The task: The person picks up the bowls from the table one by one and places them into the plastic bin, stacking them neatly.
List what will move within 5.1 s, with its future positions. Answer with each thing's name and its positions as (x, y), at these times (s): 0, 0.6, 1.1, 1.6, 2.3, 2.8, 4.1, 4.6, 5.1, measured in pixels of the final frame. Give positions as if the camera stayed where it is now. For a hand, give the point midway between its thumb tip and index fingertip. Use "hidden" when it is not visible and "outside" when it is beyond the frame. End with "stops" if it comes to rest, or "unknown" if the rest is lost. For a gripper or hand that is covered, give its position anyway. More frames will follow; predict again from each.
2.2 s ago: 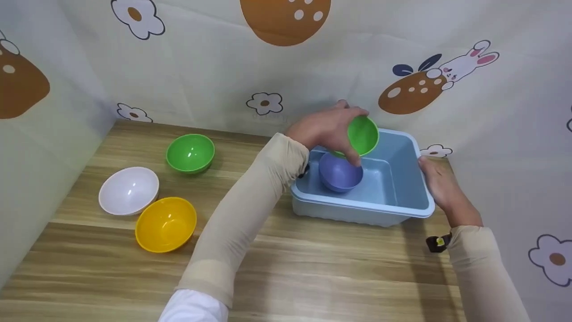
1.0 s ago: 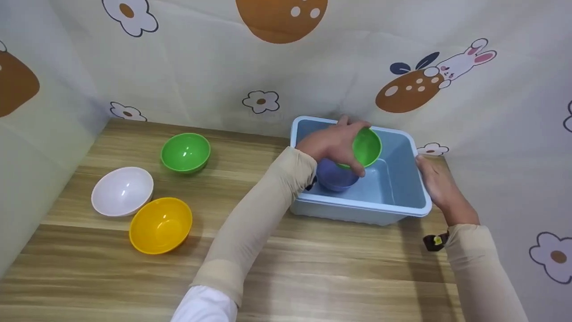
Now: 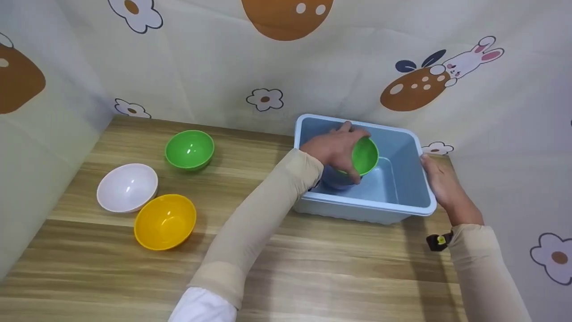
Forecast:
green plastic bowl: (357, 156) (349, 159) (347, 166) (345, 169) (340, 171) stops
left hand: (363, 161) (355, 164) (352, 171) (349, 174) (342, 174) (341, 173) (354, 158) (359, 153) (366, 140)

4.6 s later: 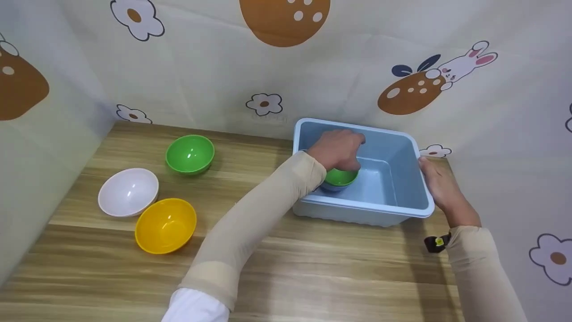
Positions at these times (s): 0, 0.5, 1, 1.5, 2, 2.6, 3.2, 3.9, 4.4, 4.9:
left hand: (357, 156) (364, 144) (360, 130) (349, 120) (325, 117) (302, 114) (274, 113) (241, 113) (223, 120) (208, 133)

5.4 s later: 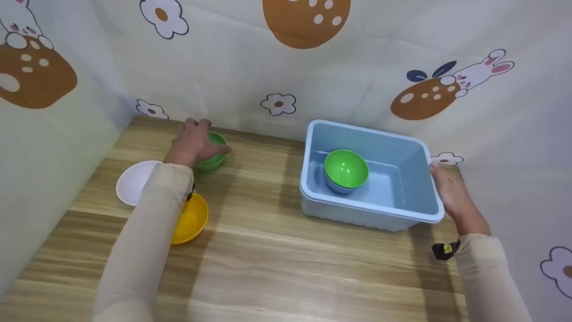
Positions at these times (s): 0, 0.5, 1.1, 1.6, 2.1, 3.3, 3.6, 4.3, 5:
green plastic bowl: (206, 151) (206, 151) (207, 150) (208, 150) (208, 151) (216, 141) (222, 139) (246, 128) (263, 121)
left hand: (217, 139) (217, 146) (214, 150) (212, 155) (212, 156) (220, 143) (226, 141) (248, 131) (266, 127)

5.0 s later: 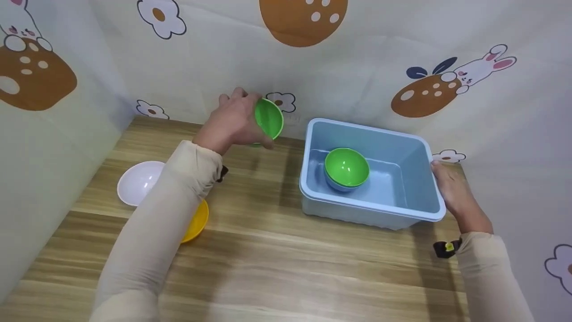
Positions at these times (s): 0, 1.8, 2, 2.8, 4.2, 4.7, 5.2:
green plastic bowl: (261, 121) (321, 110) (328, 113) (348, 121) (364, 141) (365, 147) (368, 153)
left hand: (265, 126) (324, 115) (330, 117) (350, 128) (367, 146) (369, 152) (371, 159)

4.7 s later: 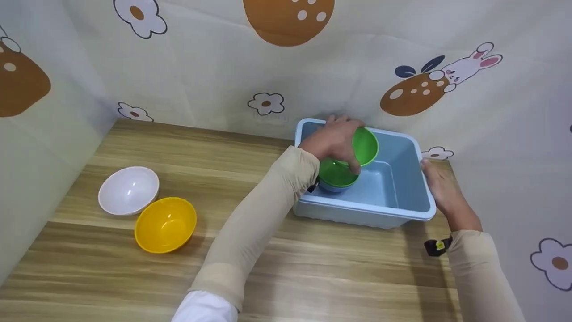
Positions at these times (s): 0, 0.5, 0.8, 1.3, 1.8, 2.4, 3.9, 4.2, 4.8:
green plastic bowl: (356, 147) (358, 153) (356, 155) (351, 161) (345, 166) (341, 170) stops
left hand: (360, 152) (361, 159) (360, 162) (354, 165) (347, 170) (344, 175) (353, 163) (356, 154) (358, 137)

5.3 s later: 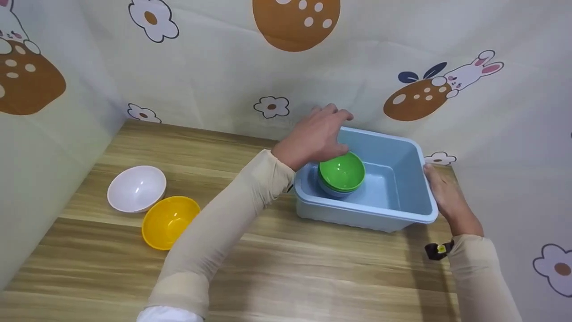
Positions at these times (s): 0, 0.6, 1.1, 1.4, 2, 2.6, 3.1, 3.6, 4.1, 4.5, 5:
left hand: (346, 136) (310, 129) (276, 127) (255, 130) (225, 151) (198, 179) (183, 197) (178, 205) (186, 209) (193, 219) (194, 222)

